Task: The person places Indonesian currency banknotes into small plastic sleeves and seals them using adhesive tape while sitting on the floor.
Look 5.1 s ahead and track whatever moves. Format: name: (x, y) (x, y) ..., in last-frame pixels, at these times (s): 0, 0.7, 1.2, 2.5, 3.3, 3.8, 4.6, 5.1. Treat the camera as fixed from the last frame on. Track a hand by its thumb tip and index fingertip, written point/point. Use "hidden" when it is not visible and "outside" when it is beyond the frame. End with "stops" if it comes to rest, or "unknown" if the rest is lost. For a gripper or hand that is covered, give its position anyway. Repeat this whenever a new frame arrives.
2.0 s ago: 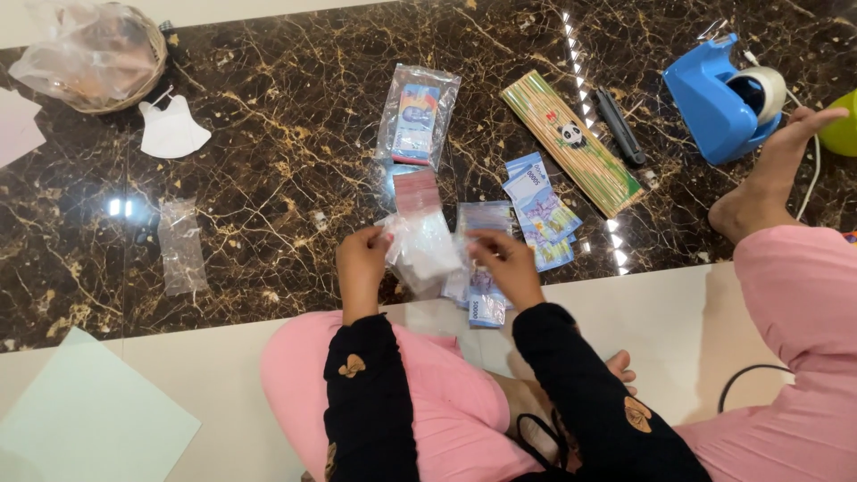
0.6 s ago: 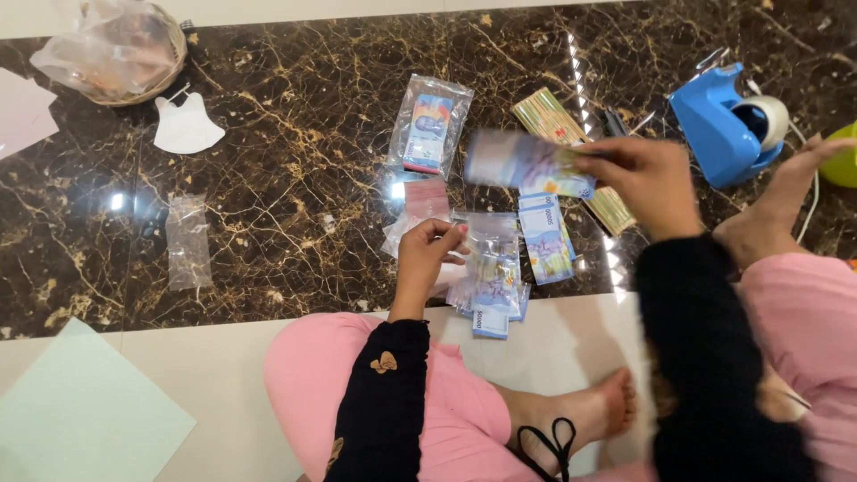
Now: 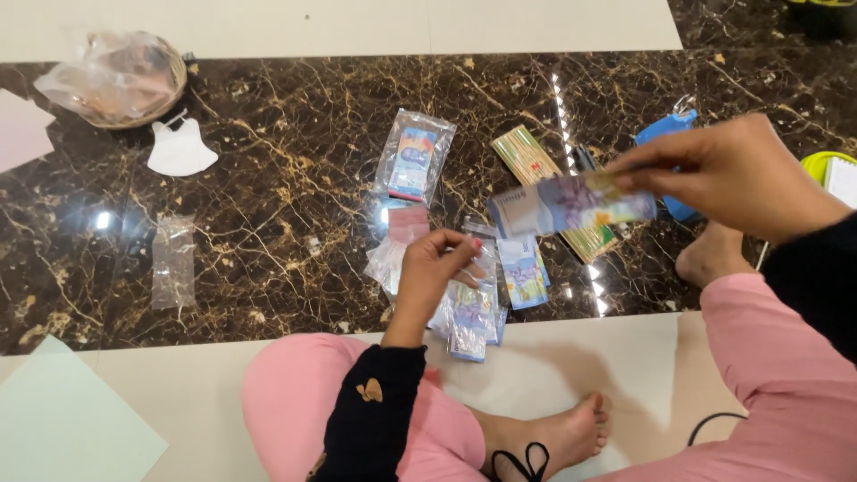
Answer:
blue 50000 rupiah banknote: (573, 205) (573, 250) (573, 258) (551, 278) (555, 270) (547, 275) (491, 236) (474, 256)
small clear plastic sleeve: (475, 272) (498, 282) (502, 292) (502, 303) (501, 307) (501, 303) (423, 233) (422, 227)
left hand: (477, 245)/(476, 248) (499, 260)/(500, 243) (506, 273)/(508, 253) (508, 274)/(510, 263) (506, 272)/(503, 259) (507, 270)/(506, 262) (446, 241)/(414, 227) (448, 245)/(413, 216)
right hand: (630, 190)/(611, 171) (621, 234)/(598, 217) (618, 236)/(596, 237) (583, 283)/(555, 267) (571, 274)/(557, 269) (557, 285)/(544, 277) (497, 249)/(506, 235) (474, 268)/(491, 265)

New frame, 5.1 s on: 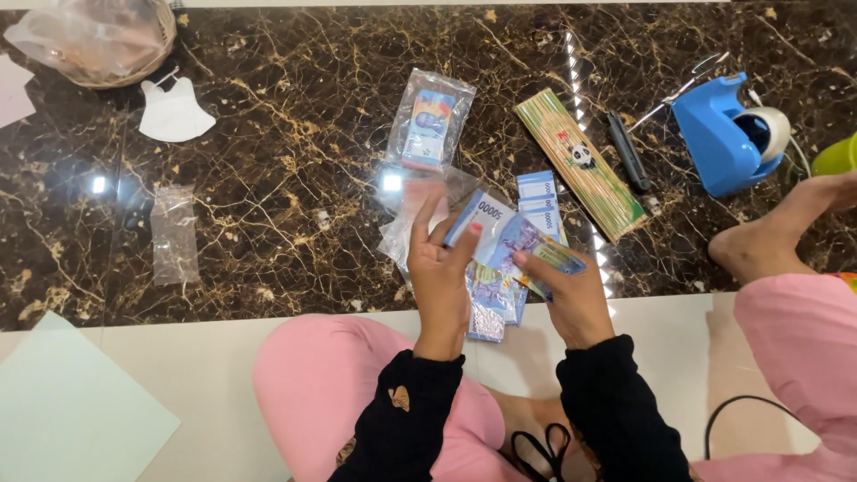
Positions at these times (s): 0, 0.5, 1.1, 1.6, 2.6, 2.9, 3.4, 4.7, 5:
blue 50000 rupiah banknote: (512, 244) (520, 248) (510, 249) (505, 248) (492, 242) (490, 241) (492, 241) (559, 210) (568, 223)
small clear plastic sleeve: (449, 208) (471, 210) (469, 216) (492, 237) (492, 240) (491, 239) (492, 240) (559, 210) (565, 224)
left hand: (478, 228)/(437, 194) (490, 231)/(439, 190) (488, 235)/(456, 195) (505, 235)/(493, 210) (522, 243)/(519, 215) (528, 246)/(523, 217) (528, 247)/(529, 222) (507, 254)/(496, 251) (522, 259)/(508, 259)
right hand: (506, 254)/(523, 250) (511, 260)/(530, 247) (504, 261)/(520, 254) (509, 262)/(519, 256) (516, 267)/(522, 256) (517, 265)/(524, 257) (522, 263)/(535, 259) (516, 255)/(491, 236) (622, 219)/(598, 199)

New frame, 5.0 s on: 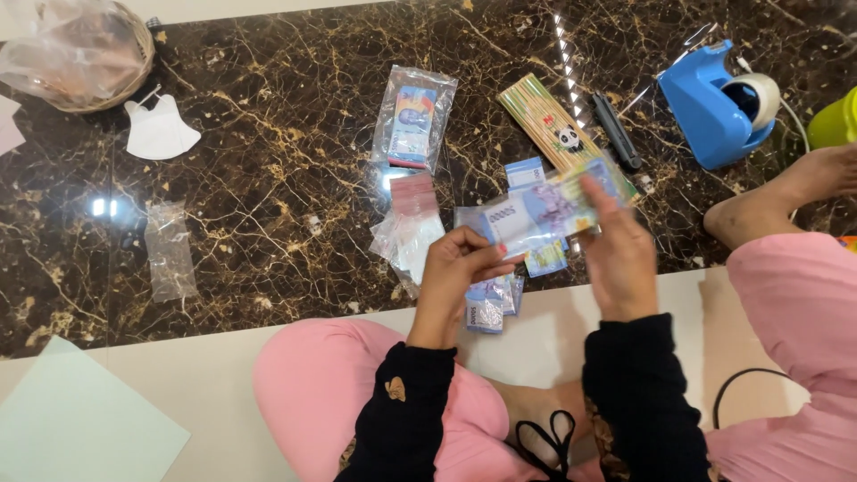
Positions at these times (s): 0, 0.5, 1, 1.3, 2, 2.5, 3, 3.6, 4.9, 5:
blue 50000 rupiah banknote: (549, 209) (556, 233) (489, 293) (485, 276) (485, 274) hidden hidden hidden hidden hidden
small clear plastic sleeve: (546, 210) (556, 233) (489, 289) (485, 272) (485, 270) hidden hidden hidden hidden hidden
stack of sleeved banknotes: (489, 288) (489, 288) (489, 288) (489, 288) (480, 263) (488, 258) (488, 261) (492, 272) (488, 263) (484, 262)
left hand: (506, 248)/(493, 249) (456, 221)/(457, 225) (427, 220)/(431, 219) (429, 223)/(433, 223) (477, 258)/(464, 239) (483, 263)/(455, 242) (470, 262)/(457, 242) (478, 254)/(455, 239) (450, 261)/(443, 244) (455, 263)/(451, 248)
right hand: (601, 200)/(577, 182) (585, 221)/(619, 167) (495, 272)/(513, 237) (484, 256)/(501, 232) (493, 264)/(520, 239) (483, 262)/(508, 248) (480, 259)/(505, 245) (521, 293)/(522, 251) (515, 273)/(526, 257) (503, 292)/(516, 273)

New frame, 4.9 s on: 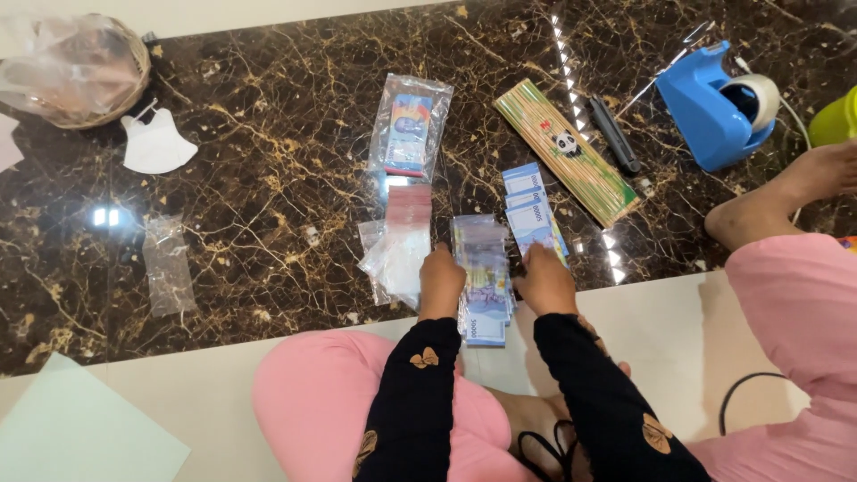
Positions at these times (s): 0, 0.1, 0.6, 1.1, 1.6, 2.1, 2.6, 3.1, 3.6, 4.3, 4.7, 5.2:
stack of sleeved banknotes: (482, 278) (480, 277) (477, 267) (475, 255) (484, 243) (513, 260) (509, 261) (505, 251) (497, 244) (494, 241) (493, 240) (509, 243)
left hand: (449, 269)/(441, 252) (454, 271)/(450, 256) (462, 273)/(448, 245) (463, 263)/(446, 242) (480, 254)/(450, 202) (480, 251)/(473, 223) (477, 256)/(467, 219) (485, 247)/(465, 211) (479, 237)/(465, 212) (464, 235)/(466, 215) (476, 232)/(469, 215) (461, 233)/(467, 214)
right hand: (515, 280)/(525, 264) (503, 300)/(516, 280) (490, 255)/(501, 247) (477, 254)/(484, 235) (494, 264)/(505, 233) (522, 299)/(567, 260) (522, 292)/(553, 259) (528, 281)/(523, 249) (495, 267)/(490, 252) (503, 258)/(495, 245) (500, 261)/(488, 248) (524, 261)/(516, 256)

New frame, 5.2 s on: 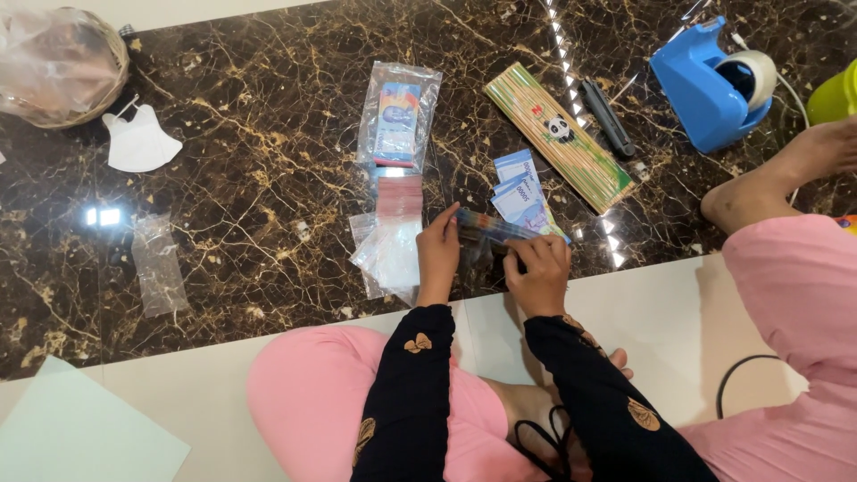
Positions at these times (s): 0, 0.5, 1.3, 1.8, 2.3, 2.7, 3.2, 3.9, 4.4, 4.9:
stack of sleeved banknotes: (501, 232) (477, 231) (468, 233) (472, 227) (498, 245) (494, 259) (691, 181) (601, 204) (529, 259) (473, 245)
left hand: (451, 223)/(457, 204) (451, 224)/(459, 213) (471, 241)/(460, 222) (454, 236)/(441, 205) (471, 232)/(458, 209) (448, 230)/(456, 220) (702, 282)/(638, 250) (564, 264)/(557, 280) (511, 313)/(509, 326) (470, 284)/(466, 293)
right hand: (516, 250)/(507, 244) (491, 234)/(487, 232) (485, 238)/(478, 224) (504, 244)/(482, 212) (505, 269)/(507, 208) (552, 334)/(534, 262) (697, 280)/(710, 258) (705, 261)/(594, 256) (560, 233)/(521, 234) (549, 213)/(548, 199)

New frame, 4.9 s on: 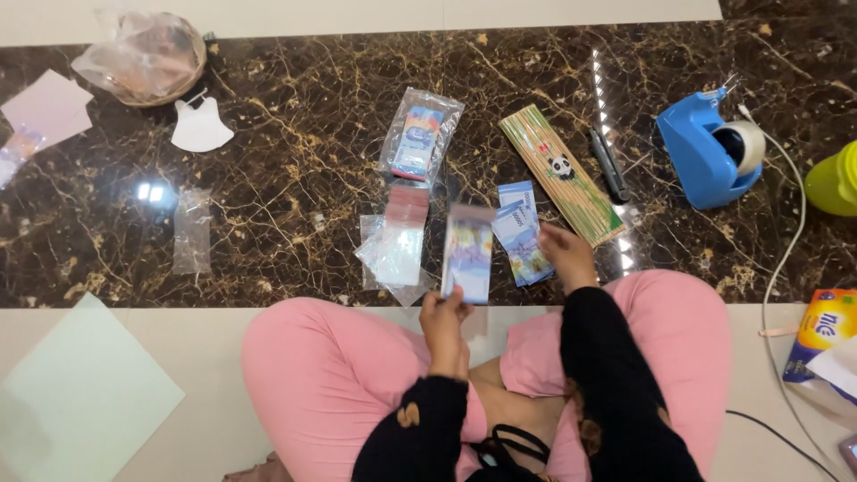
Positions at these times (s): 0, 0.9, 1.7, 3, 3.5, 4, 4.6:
stack of sleeved banknotes: (467, 254) (465, 228) (462, 217) stops
blue 50000 rupiah banknote: (522, 242) (528, 214) (546, 225) (510, 221) (508, 224) (470, 223) (502, 201)
small clear plastic sleeve: (392, 262) (392, 262) (394, 255) (474, 259) (484, 227) (468, 231) (412, 222)
left hand: (458, 288)/(453, 296) (468, 259)/(438, 260) (401, 264)/(395, 273) (469, 252)/(484, 238) (448, 227)/(442, 236) (439, 231)/(439, 238) (418, 216)/(404, 228)
right hand: (541, 237)/(543, 225) (533, 241)/(552, 235) (550, 222)/(567, 224) (502, 253)/(510, 233) (521, 231)/(520, 234) (491, 244)/(487, 245) (522, 234)/(527, 223)

